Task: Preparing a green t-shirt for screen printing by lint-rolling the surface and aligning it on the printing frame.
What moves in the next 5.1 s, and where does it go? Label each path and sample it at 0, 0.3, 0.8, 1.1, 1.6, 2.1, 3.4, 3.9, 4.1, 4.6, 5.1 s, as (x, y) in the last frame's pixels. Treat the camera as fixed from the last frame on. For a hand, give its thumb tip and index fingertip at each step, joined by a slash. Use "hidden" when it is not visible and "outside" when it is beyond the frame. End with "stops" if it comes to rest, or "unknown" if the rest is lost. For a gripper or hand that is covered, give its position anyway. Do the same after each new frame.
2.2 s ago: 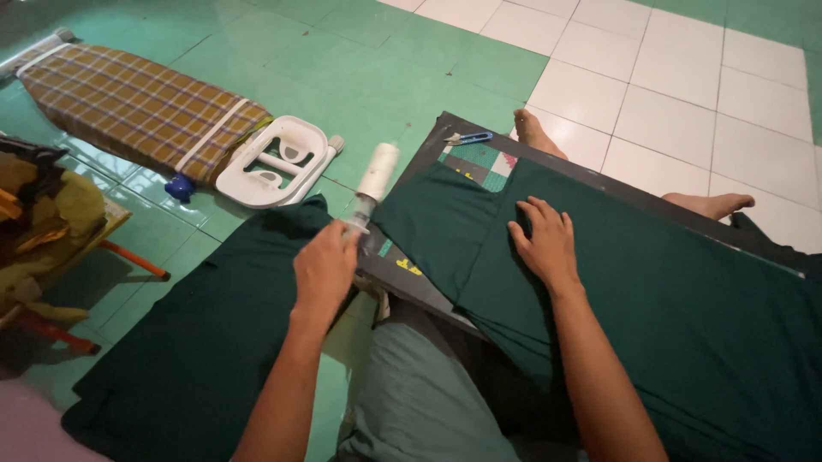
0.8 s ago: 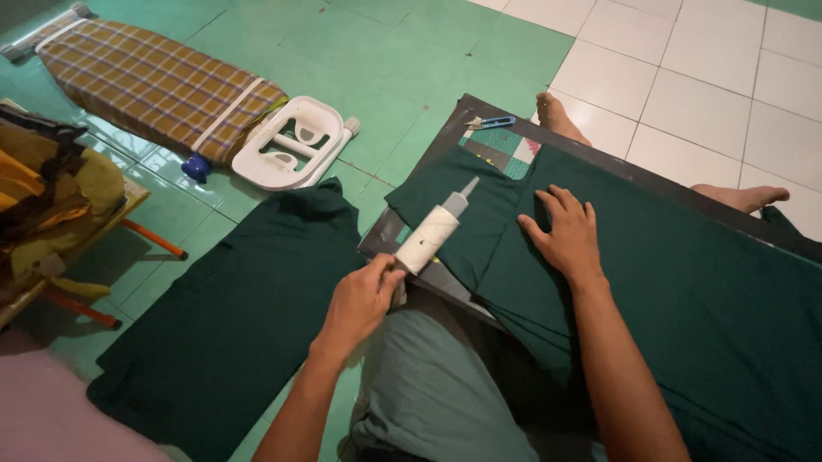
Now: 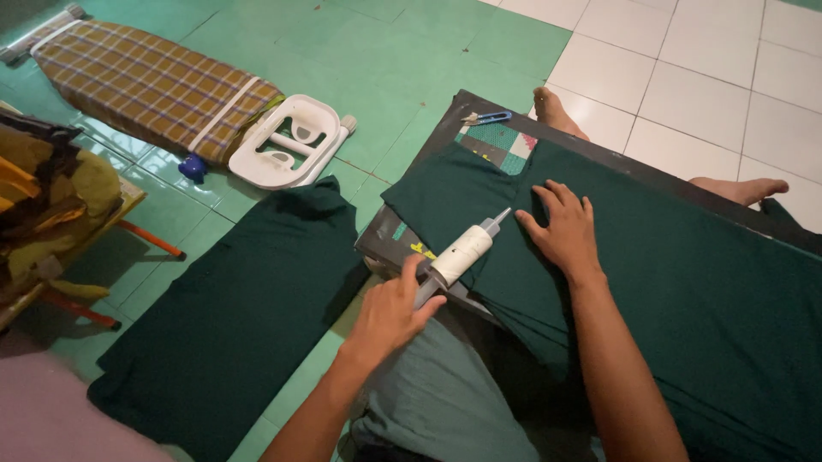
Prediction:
syringe-handled lint roller with white tape roll: (461, 255) (458, 252) (402, 207) (374, 189) (472, 241) (412, 197) (444, 160) (462, 139) (508, 172) (449, 138) (495, 133)
left hand: (439, 300)/(421, 261) (432, 291)/(416, 269) (384, 250)/(366, 237) (358, 235)/(339, 217) (445, 284)/(427, 260) (393, 248)/(372, 238) (424, 204)/(406, 199) (441, 193)/(422, 183) (477, 216)/(461, 201) (426, 191)/(408, 180) (466, 199)/(450, 179)
right hand: (517, 213)/(535, 188) (517, 212)/(534, 188) (517, 211)/(534, 189) (518, 212)/(534, 189) (516, 212)/(534, 189) (518, 212)/(534, 190) (520, 213)/(536, 190) (520, 213)/(534, 190) (520, 213)/(535, 189) (521, 214)/(535, 191) (522, 207)/(514, 201)

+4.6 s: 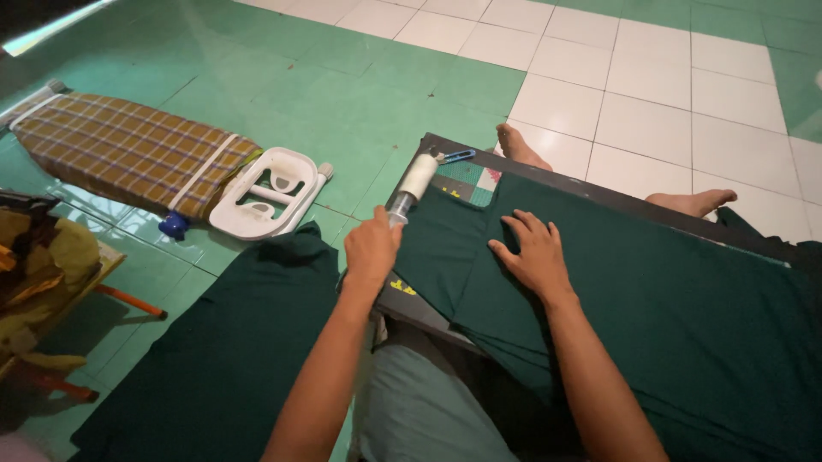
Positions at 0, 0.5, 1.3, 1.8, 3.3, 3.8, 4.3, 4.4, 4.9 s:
syringe-handled lint roller with white tape roll: (417, 178) (455, 172) (780, 372) (777, 388) (740, 347) (789, 350) outside (787, 384) outside
dark green t-shirt: (613, 300) (613, 300) (612, 304) (579, 304) (536, 291) stops
left hand: (400, 229)/(382, 220) (435, 234)/(420, 217) (527, 267)/(521, 228) (482, 255)/(472, 213) (514, 321)/(506, 272) stops
right hand: (491, 243)/(503, 220) (489, 237)/(481, 232) (708, 382)/(681, 376) (705, 400)/(679, 391) (737, 396)/(749, 400) (792, 401)/(817, 394) outside (797, 449)/outside outside

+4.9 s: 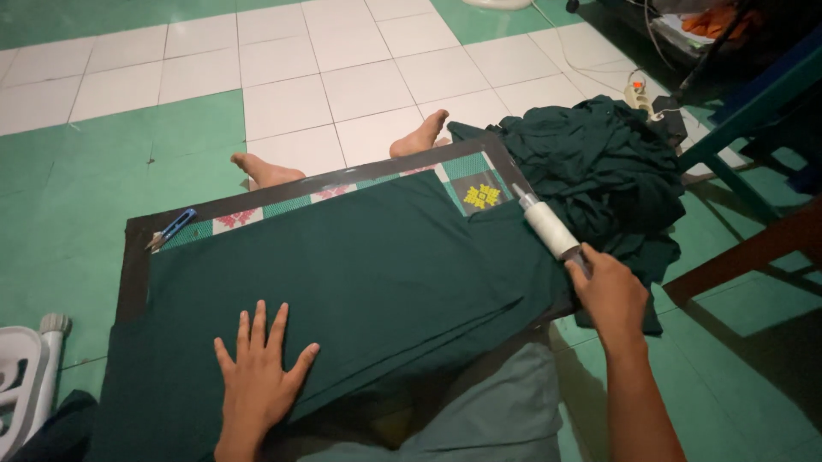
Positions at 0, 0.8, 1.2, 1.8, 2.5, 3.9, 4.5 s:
syringe-handled lint roller with white tape roll: (551, 230) (559, 255) (596, 231) (544, 215) (453, 288) (472, 181) (412, 189)
left hand: (313, 345)/(285, 305) (314, 343)/(285, 305) (315, 343)/(286, 304) (317, 342)/(286, 306) (321, 352)/(285, 306) (286, 298)/(245, 269) (286, 298)/(243, 270)
right hand: (568, 266)/(586, 244) (581, 299)/(600, 275) (611, 276)/(635, 252) (563, 252)/(578, 232) (479, 334)/(491, 305) (489, 216)/(501, 209) (433, 216)/(443, 214)

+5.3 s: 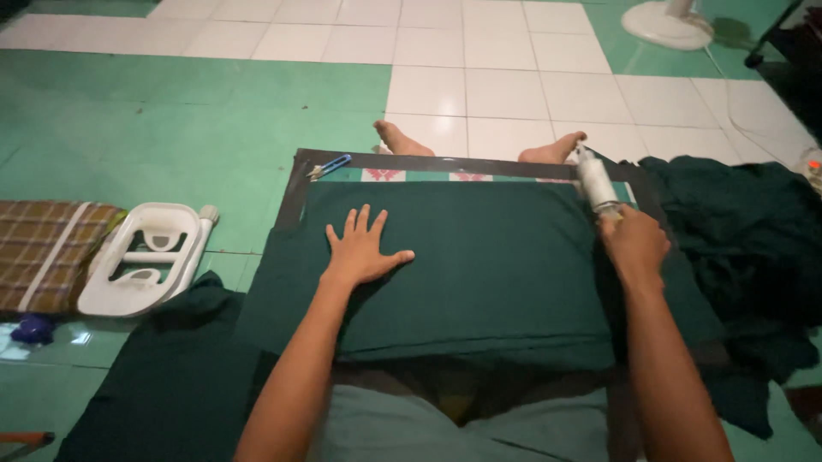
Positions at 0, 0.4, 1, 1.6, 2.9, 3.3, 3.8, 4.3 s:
syringe-handled lint roller with white tape roll: (596, 182) (485, 221) (503, 201) (454, 212) (392, 210) (453, 267) (450, 184) (471, 231)
left hand: (413, 254)/(383, 216) (382, 214)/(353, 190) (377, 212)/(352, 189) (350, 235)/(327, 211) (360, 308)/(322, 275) (414, 316)/(357, 270) (414, 321)/(368, 278) (413, 322)/(367, 279)
right hand: (604, 221)/(615, 217) (514, 261)/(520, 238) (525, 240)/(532, 225) (483, 241)/(487, 226) (429, 226)/(425, 210) (491, 282)/(484, 267) (489, 197)/(484, 188) (517, 249)/(509, 238)

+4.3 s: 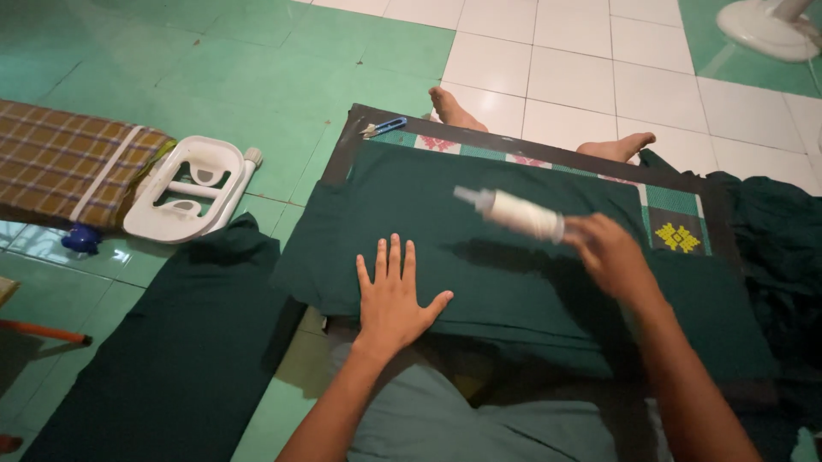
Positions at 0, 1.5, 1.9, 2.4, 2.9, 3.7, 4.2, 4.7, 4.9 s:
syringe-handled lint roller with white tape roll: (524, 216) (590, 234) (581, 249) (590, 200) (602, 175) (622, 176) (592, 231) (607, 170) (627, 172)
left hand: (450, 296)/(409, 246) (538, 335)/(546, 287) (577, 399)/(589, 330) (566, 399)/(589, 330) (563, 396)/(591, 332) (633, 406)/(665, 332) (632, 375)/(671, 336) (627, 395)/(668, 340) (658, 401)/(680, 365)
right hand: (570, 242)/(563, 229) (636, 269)/(634, 253) (613, 283)/(617, 254) (617, 221)/(623, 199) (629, 197)/(636, 178) (654, 205)/(660, 185) (629, 255)/(631, 227) (639, 197)/(644, 178) (652, 205)/(661, 184)

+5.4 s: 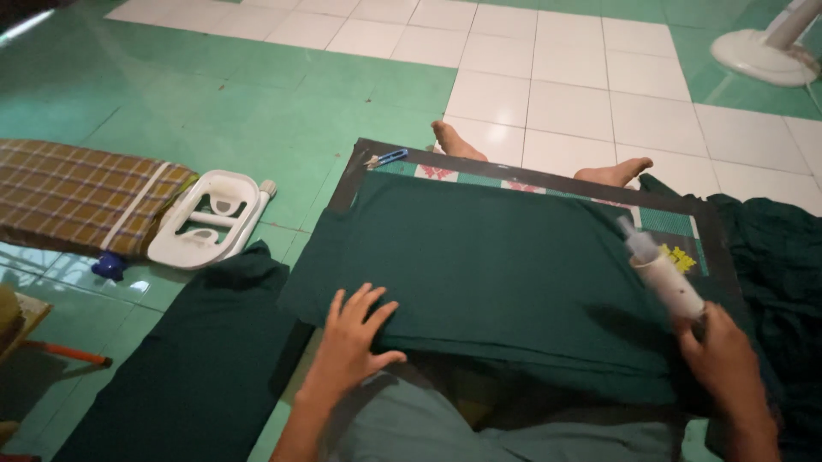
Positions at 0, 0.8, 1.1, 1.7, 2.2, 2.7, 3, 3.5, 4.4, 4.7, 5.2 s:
syringe-handled lint roller with white tape roll: (668, 284) (683, 327) (707, 341) (785, 299) (735, 312) (671, 290) (654, 278) (632, 330) (609, 362) (616, 353) (645, 252)
dark green t-shirt: (498, 276) (513, 286) (511, 284) stops
left hand: (400, 357)/(395, 303) (404, 353)/(397, 294) (380, 351)/(373, 292) (369, 347)/(369, 291) (371, 343)/(371, 291) (394, 357)/(367, 290) (374, 260)/(360, 226) (396, 318)/(390, 297) (379, 280)/(383, 277) (384, 253)/(386, 254) (376, 225)/(378, 221)
right hand: (680, 324)/(691, 324) (708, 370)/(728, 345) (729, 378)/(744, 347) (756, 347)/(782, 346) (753, 359)/(764, 331) (700, 326)/(711, 302) (676, 320)/(681, 297) (656, 360)/(649, 335) (629, 397)/(629, 367) (653, 388)/(639, 370) (653, 286)/(665, 288)

